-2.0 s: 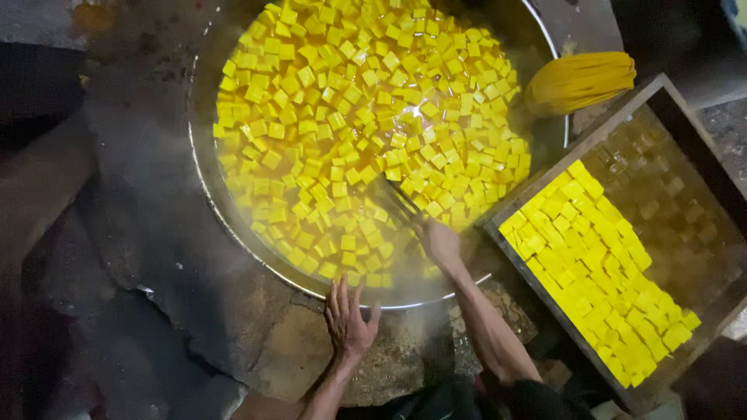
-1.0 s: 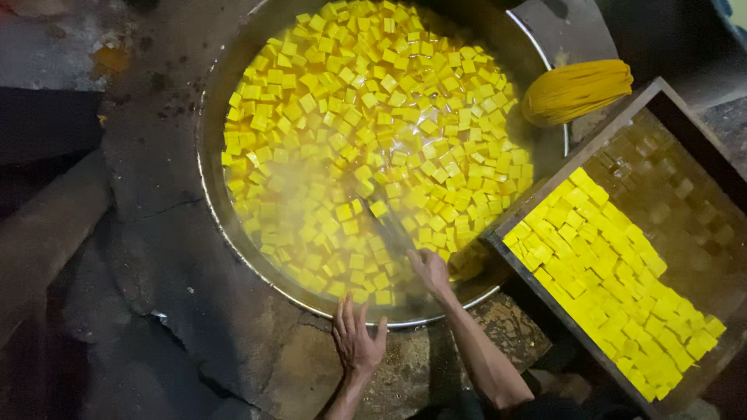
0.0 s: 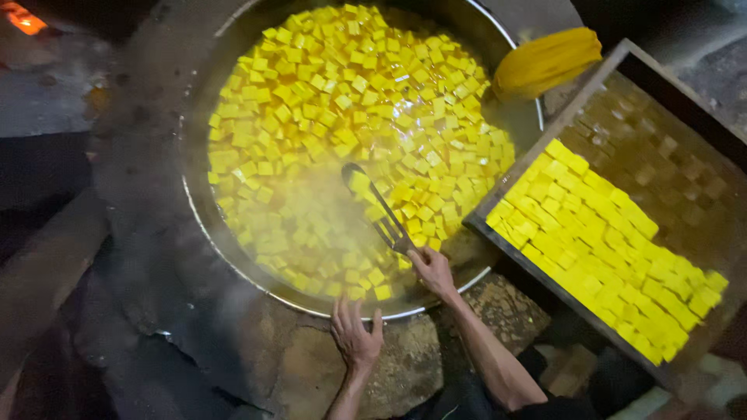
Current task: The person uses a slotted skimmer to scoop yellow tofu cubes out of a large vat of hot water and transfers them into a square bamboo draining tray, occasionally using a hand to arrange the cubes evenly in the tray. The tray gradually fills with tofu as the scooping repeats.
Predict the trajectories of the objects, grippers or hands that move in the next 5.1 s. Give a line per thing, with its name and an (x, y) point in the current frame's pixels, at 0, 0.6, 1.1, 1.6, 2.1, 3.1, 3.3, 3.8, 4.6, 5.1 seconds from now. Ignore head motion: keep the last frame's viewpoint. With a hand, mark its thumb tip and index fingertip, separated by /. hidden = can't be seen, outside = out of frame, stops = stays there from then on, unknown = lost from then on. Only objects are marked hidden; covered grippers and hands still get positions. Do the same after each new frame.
slotted metal skimmer: (376, 208) (386, 194) (490, 193) (698, 256) outside (713, 379) (720, 365) (592, 237) (363, 209) (387, 220)
scoop of yellow tofu cubes: (368, 198) (381, 179) (488, 186) (686, 248) (691, 268) (671, 262) (701, 273) hidden hidden hidden
left hand: (378, 314)/(359, 300) (375, 314)/(355, 301) (355, 312)/(339, 303) (432, 297)/(423, 286) (668, 266)/(674, 244) (658, 241)/(667, 226) (651, 264)/(690, 255) (392, 272)/(387, 261) (375, 309)/(353, 292) (379, 312)/(361, 296)
right hand: (407, 250)/(412, 256) (399, 221)/(403, 229) (528, 259)/(521, 258) outside outside outside outside (602, 311)/(598, 309) (387, 232)/(398, 239) (422, 258)/(428, 260)

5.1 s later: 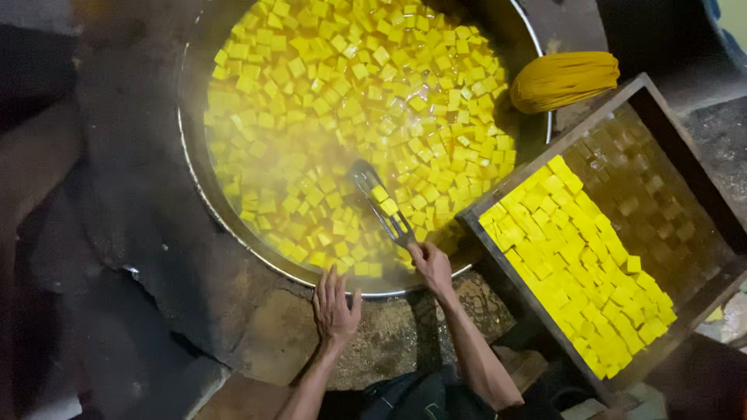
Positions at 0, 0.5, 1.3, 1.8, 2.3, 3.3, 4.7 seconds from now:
slotted metal skimmer: (383, 203) (386, 190) (374, 158) (391, 194) (379, 195) (442, 167) (653, 334)
scoop of yellow tofu cubes: (384, 201) (386, 174) (373, 140) (392, 195) (378, 189) (441, 163) hidden
left hand: (358, 292)/(343, 273) (358, 295)/(346, 277) (357, 298)/(345, 281) (362, 302)/(349, 283) (358, 300)/(347, 282) (346, 286)/(336, 273) (505, 193)/(479, 185)
right hand: (411, 247)/(415, 250) (386, 219)/(384, 233) (380, 188)/(386, 193) (414, 242)/(416, 250) (398, 223)/(407, 226) (472, 239)/(466, 241) (614, 352)/(594, 342)

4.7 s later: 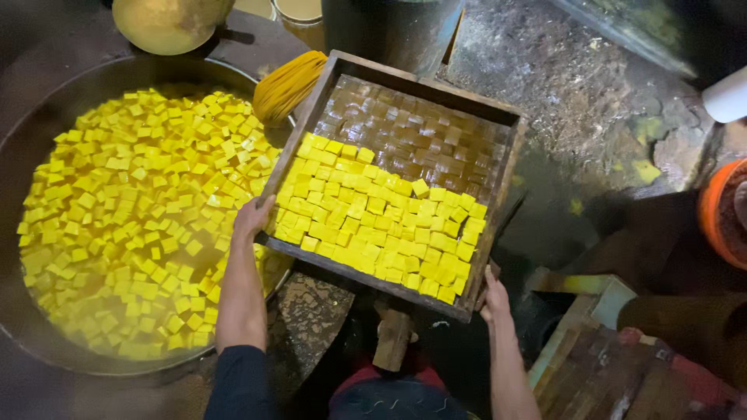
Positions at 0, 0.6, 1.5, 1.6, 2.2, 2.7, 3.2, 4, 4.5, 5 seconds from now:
slotted metal skimmer: (504, 228) (512, 272) (487, 201) (414, 194) (244, 272) (189, 249) (219, 246) (218, 264) (161, 222) (390, 197)
square bamboo draining tray: (393, 184) (396, 206) (389, 196) stops
scoop of yellow tofu cubes: hidden hidden hidden hidden hidden (175, 239) (207, 240) (206, 262) (148, 214) (381, 193)
left hand: (279, 193)/(271, 198) (273, 232)/(259, 228) (368, 284)/(366, 265) (302, 280)/(297, 270) (215, 338)/(183, 332) (230, 349)/(199, 342) (229, 348)/(202, 341) (229, 350)/(205, 341) (231, 356)/(198, 351) (205, 349)/(182, 344)
right hand: (484, 263)/(472, 265) (487, 316)/(482, 307) (482, 275)/(479, 282) (427, 265)/(427, 274) (269, 281)/(282, 278) (200, 270)/(217, 273) (238, 276)/(252, 284) (241, 283)/(257, 289) (204, 262)/(210, 269) (428, 245)/(435, 247)

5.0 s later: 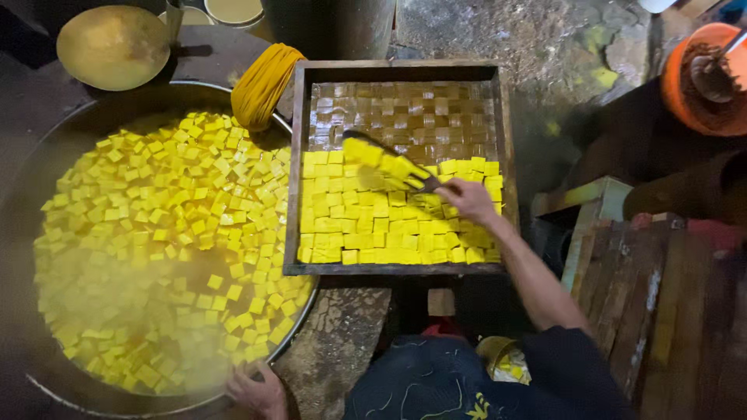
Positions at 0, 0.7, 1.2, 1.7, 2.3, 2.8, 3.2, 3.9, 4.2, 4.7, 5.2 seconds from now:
slotted metal skimmer: (389, 161) (419, 145) (567, 230) (495, 153) (272, 284) (245, 276) (242, 276) (238, 276) (221, 269) (234, 271) (232, 259)
scoop of yellow tofu cubes: (381, 159) (395, 159) (385, 163) hidden hidden hidden hidden hidden hidden hidden hidden
scoop of yellow tofu cubes: hidden hidden hidden hidden hidden hidden (206, 277) (208, 278) (193, 269) (231, 271) (221, 253)
left hand: (261, 356)/(238, 358) (366, 214)/(355, 204) (423, 166)/(419, 156) (461, 208)/(457, 199) (257, 342)/(235, 345) (284, 344)/(263, 346) (286, 345)/(268, 346) stops
right hand: (439, 193)/(444, 194) (461, 173)/(471, 167) (573, 281)/(568, 284) (517, 206)/(515, 214) (312, 277)/(331, 269) (268, 289)/(282, 277) (269, 279)/(284, 269) (263, 282)/(276, 274) (241, 280)/(256, 268) (276, 283)/(288, 279) (246, 268)/(264, 264)

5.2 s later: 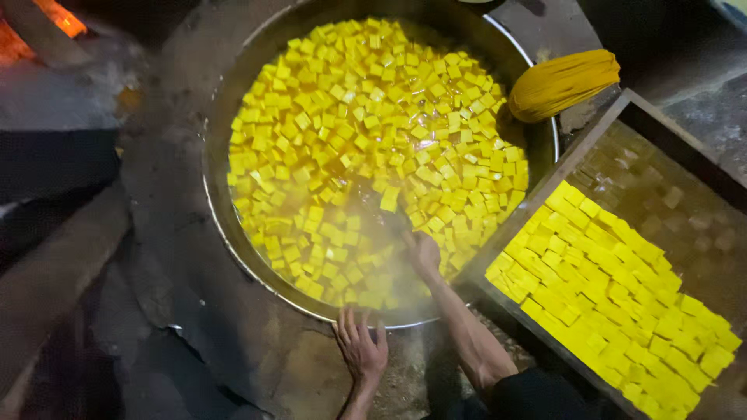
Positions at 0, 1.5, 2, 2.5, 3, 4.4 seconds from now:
slotted metal skimmer: (391, 210) outside (722, 419) outside (658, 275) (342, 205)
scoop of yellow tofu cubes: (389, 198) (705, 303) (714, 312) (714, 314) hidden hidden
left hand: (381, 324)/(365, 309) (641, 291)/(647, 266) (654, 286)/(681, 273) (681, 319)/(716, 306) (445, 294)/(437, 277) (388, 313)/(366, 296)
right hand: (399, 229)/(409, 234) outside outside outside (643, 352)/(642, 352) (361, 226)/(369, 222)

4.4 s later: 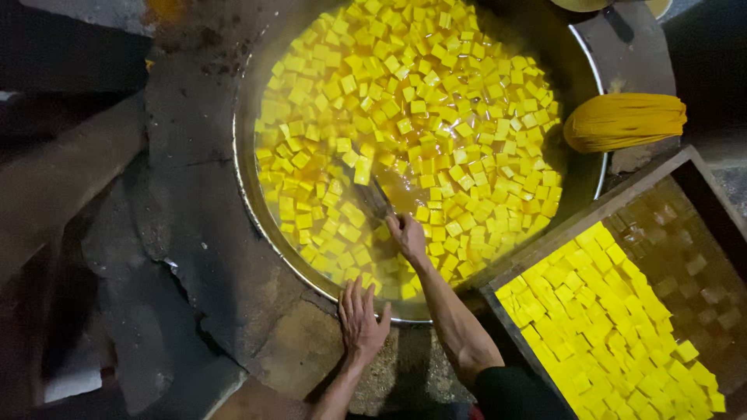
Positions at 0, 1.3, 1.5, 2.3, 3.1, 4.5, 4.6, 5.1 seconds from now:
slotted metal skimmer: (369, 187) (504, 185) (618, 248) (671, 295) (657, 299) (382, 179) (380, 179) (400, 199)
scoop of yellow tofu cubes: (358, 165) (500, 180) (613, 240) (620, 260) (612, 255) hidden hidden hidden
scoop of yellow tofu cubes: hidden hidden hidden hidden hidden (371, 163) (373, 159) (404, 203)
left hand: (387, 306)/(370, 283) (362, 304)/(351, 288) (362, 294)/(352, 279) (604, 248)/(617, 231) (494, 282)/(517, 267) (392, 320)/(377, 297) stops
right hand: (383, 213)/(390, 211) (527, 267)/(523, 266) (632, 320)/(636, 321) (676, 360)/(696, 365) (663, 362)/(683, 364) (394, 219)/(403, 221) (399, 230)/(401, 233) (417, 242)/(425, 246)

